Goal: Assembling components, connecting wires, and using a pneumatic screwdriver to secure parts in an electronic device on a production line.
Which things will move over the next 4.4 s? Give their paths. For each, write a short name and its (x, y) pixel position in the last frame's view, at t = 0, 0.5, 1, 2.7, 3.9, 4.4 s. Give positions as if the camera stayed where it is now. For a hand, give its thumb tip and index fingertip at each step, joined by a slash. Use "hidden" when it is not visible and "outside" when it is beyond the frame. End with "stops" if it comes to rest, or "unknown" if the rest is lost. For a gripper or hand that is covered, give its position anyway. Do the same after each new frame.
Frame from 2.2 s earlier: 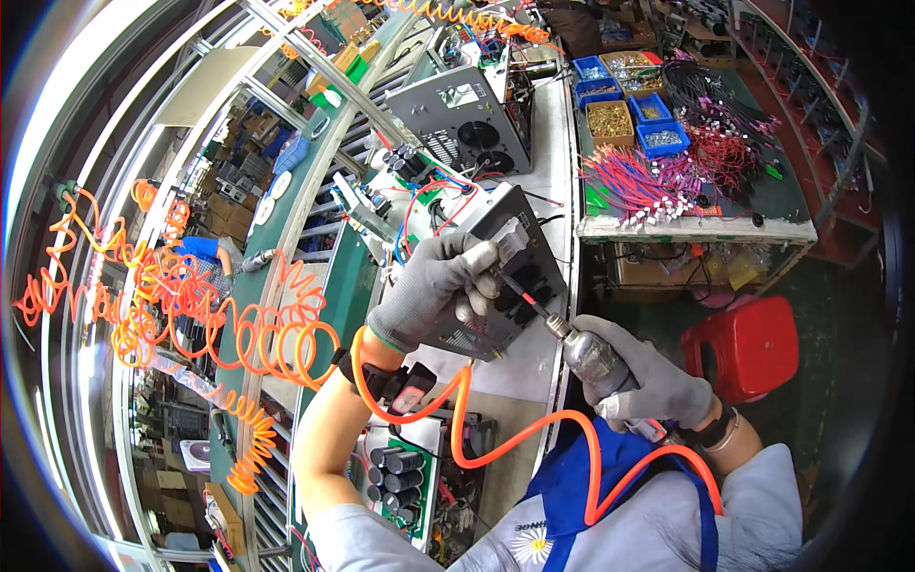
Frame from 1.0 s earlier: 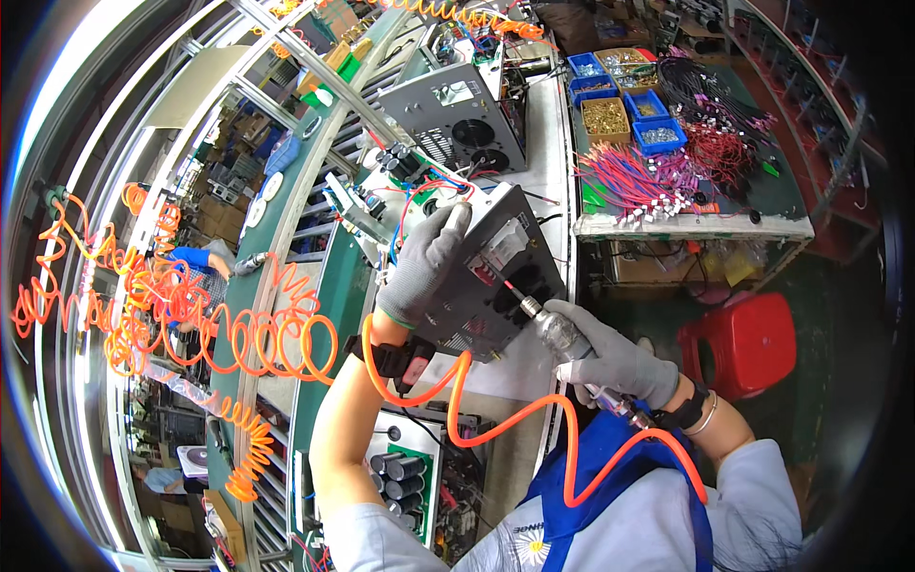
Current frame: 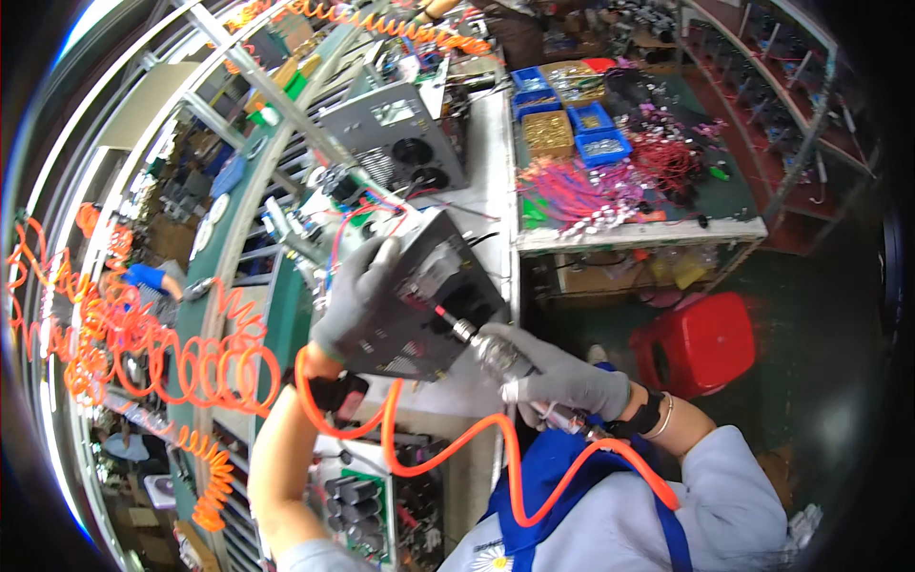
silver pneumatic screwdriver: (508, 365) (701, 200) hidden hidden hidden hidden
open electronic chassis with circuit boards and wires: (393, 279) (373, 250) (357, 244) (351, 268) (360, 268) (348, 273)
left hand: (395, 246)/(405, 250) (433, 284)/(398, 242) (513, 207)/(456, 179) (362, 456)/(329, 479) (396, 312)/(363, 310) (353, 387)/(318, 381)
right hand: (511, 395)/(489, 342) (691, 141)/(688, 163) (620, 124)/(623, 114) (424, 279)/(429, 296) (371, 191)/(369, 198) (410, 223)/(403, 214)

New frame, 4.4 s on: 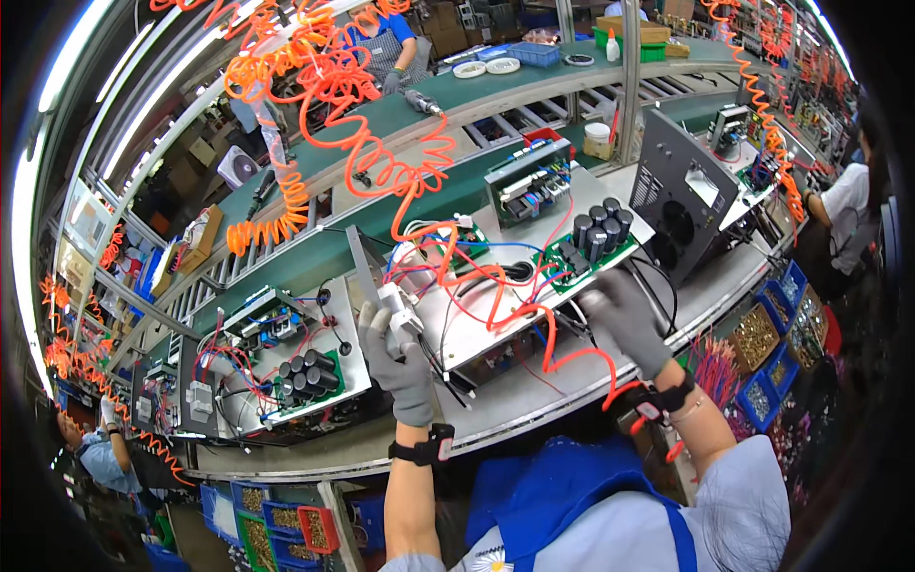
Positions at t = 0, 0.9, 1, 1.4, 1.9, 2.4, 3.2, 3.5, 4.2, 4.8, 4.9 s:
open electronic chassis with circuit boards and wires: (500, 279) (506, 285) (507, 283) (498, 285) (527, 292) (495, 277) (501, 272) (500, 277) (498, 267) (490, 311) (492, 317)
red plastic stool: hidden hidden hidden hidden (600, 557) (583, 542) (595, 525) (588, 511) hidden hidden hidden
left hand: (401, 344)/(386, 312) (398, 338)/(384, 315) (398, 338)/(383, 315) (403, 347)/(386, 314) (385, 330)/(370, 305) (379, 348)/(367, 319) (390, 351)/(379, 323) (395, 354)/(382, 328) (402, 351)/(389, 336) (400, 330)/(391, 315) (402, 328)/(391, 314)
right hand: (587, 300)/(595, 279) (649, 244)/(649, 233) (649, 245)/(650, 234) (731, 295)/(731, 273) (601, 554)/(604, 562) (645, 561)/(637, 568) (634, 515)/(627, 520) (618, 501)/(612, 504) (586, 389)/(580, 397) (609, 319)/(617, 297) (625, 306)/(632, 277)

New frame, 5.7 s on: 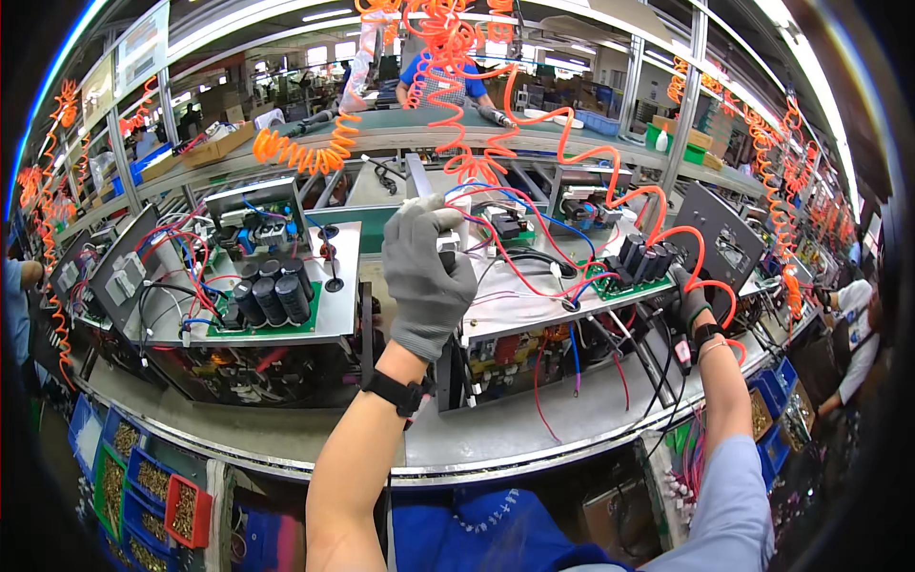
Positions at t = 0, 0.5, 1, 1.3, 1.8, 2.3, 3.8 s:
open electronic chassis with circuit boards and wires: (543, 286) (529, 289) (528, 288) (527, 285) (519, 287) stops
left hand: (438, 247)/(448, 215) (410, 224)/(415, 197) (402, 233)/(404, 203) (400, 238)/(402, 204) (400, 239)/(402, 199) (554, 422)/(551, 395) (513, 355)/(506, 359)
right hand: (678, 269)/(675, 280) (689, 326)/(684, 314) (767, 252)/(739, 228) (694, 255)/(685, 259) (655, 346)/(646, 348) (640, 340)/(631, 329) (587, 456)/(585, 447)

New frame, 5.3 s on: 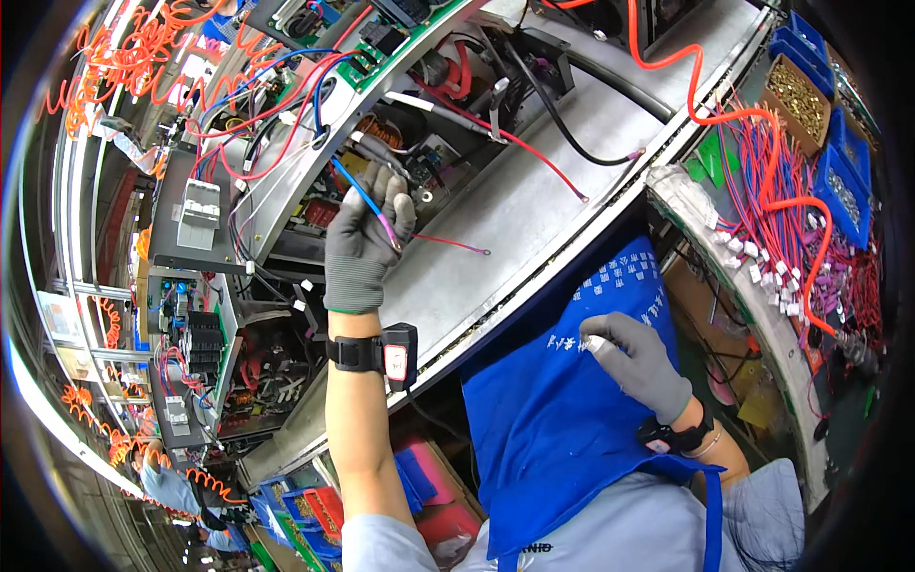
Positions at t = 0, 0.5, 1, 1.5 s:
left hand: (344, 185)/(373, 165) (352, 147)/(373, 144) (370, 172)/(376, 194) (372, 165)/(397, 174)
right hand: (597, 341)/(589, 332) (595, 321)/(589, 311) (578, 324)/(572, 313) (531, 289)/(525, 279)

